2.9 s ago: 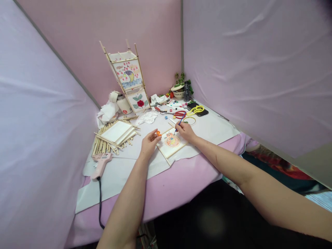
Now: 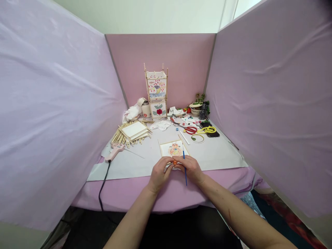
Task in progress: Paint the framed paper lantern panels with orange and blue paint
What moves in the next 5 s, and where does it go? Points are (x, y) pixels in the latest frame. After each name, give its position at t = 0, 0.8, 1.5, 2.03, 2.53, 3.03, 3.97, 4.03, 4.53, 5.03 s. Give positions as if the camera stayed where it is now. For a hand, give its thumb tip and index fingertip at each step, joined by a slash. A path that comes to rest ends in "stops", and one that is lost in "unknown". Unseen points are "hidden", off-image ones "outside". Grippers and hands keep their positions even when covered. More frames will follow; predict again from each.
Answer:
blue paintbrush: (185, 167) (186, 168) (186, 168) (186, 165) (191, 143) (189, 137) (187, 128) (188, 128) (189, 128) (190, 124)
left hand: (173, 164)/(176, 162) (174, 166)/(178, 163) (174, 166)/(178, 164) (173, 164)/(176, 162) (171, 162)/(172, 154) (169, 164)/(170, 155) (164, 134)/(163, 132) (164, 131)/(162, 130) (166, 126)/(165, 126) (162, 123)/(161, 123)
right hand: (176, 166)/(172, 157) (178, 166)/(174, 160) (178, 166)/(174, 161) (177, 165)/(174, 160) (183, 141)/(182, 138) unknown

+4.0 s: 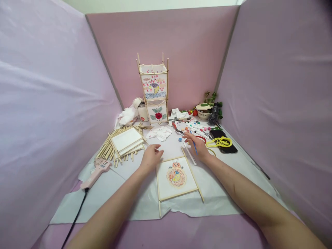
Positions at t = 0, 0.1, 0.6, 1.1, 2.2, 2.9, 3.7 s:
blue paintbrush: (193, 143) (194, 144) (197, 144) (198, 139) (175, 150) (182, 140) (180, 136)
crumpled paint-stained white tissue: (160, 133) (160, 133) (165, 132) (160, 133) (160, 138) (159, 141) (160, 148)
left hand: (162, 149)/(160, 146) (163, 144)/(160, 141) (165, 136)/(165, 136) (160, 135)/(158, 134) (160, 136)/(157, 133) (157, 135)/(158, 133) (161, 135)/(164, 134)
right hand: (188, 139)/(183, 133) (188, 140)/(183, 133) (189, 139)/(183, 134) (188, 136)/(183, 132) (168, 148)/(161, 142) (175, 138)/(170, 138) (176, 134)/(173, 139)

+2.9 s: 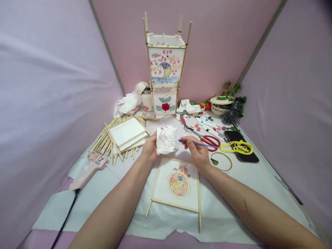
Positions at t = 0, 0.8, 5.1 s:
blue paintbrush: (197, 144) (194, 138) (231, 125)
crumpled paint-stained white tissue: (167, 140) (167, 148) (168, 125)
left hand: (164, 133)/(165, 130) (170, 133)/(173, 132) (165, 109)/(163, 108)
right hand: (188, 141)/(182, 139) (190, 134)/(184, 139) (222, 117)/(216, 117)

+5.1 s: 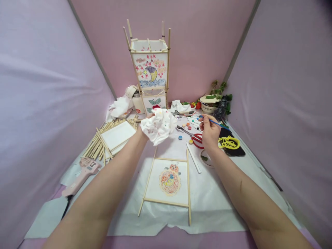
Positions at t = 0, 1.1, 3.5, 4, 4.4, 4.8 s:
framed paper panel with orange painting: (168, 181) (168, 182) (156, 156) stops
left hand: (154, 112)/(153, 110) (147, 171)/(150, 158) unknown
right hand: (207, 117)/(202, 116) (198, 132)/(194, 128) (181, 169)/(178, 162) stops

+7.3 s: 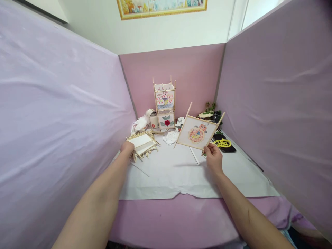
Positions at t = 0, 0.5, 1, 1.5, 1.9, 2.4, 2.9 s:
framed paper panel with orange painting: (197, 133) (207, 130) (197, 125) (167, 116) (155, 121) (143, 127) hidden
blank framed paper panel: hidden (168, 147) (176, 162) (181, 165) stops
right hand: (205, 146)/(206, 145) (213, 144)/(214, 143) (205, 138)/(207, 137) (175, 121)/(176, 118) unknown

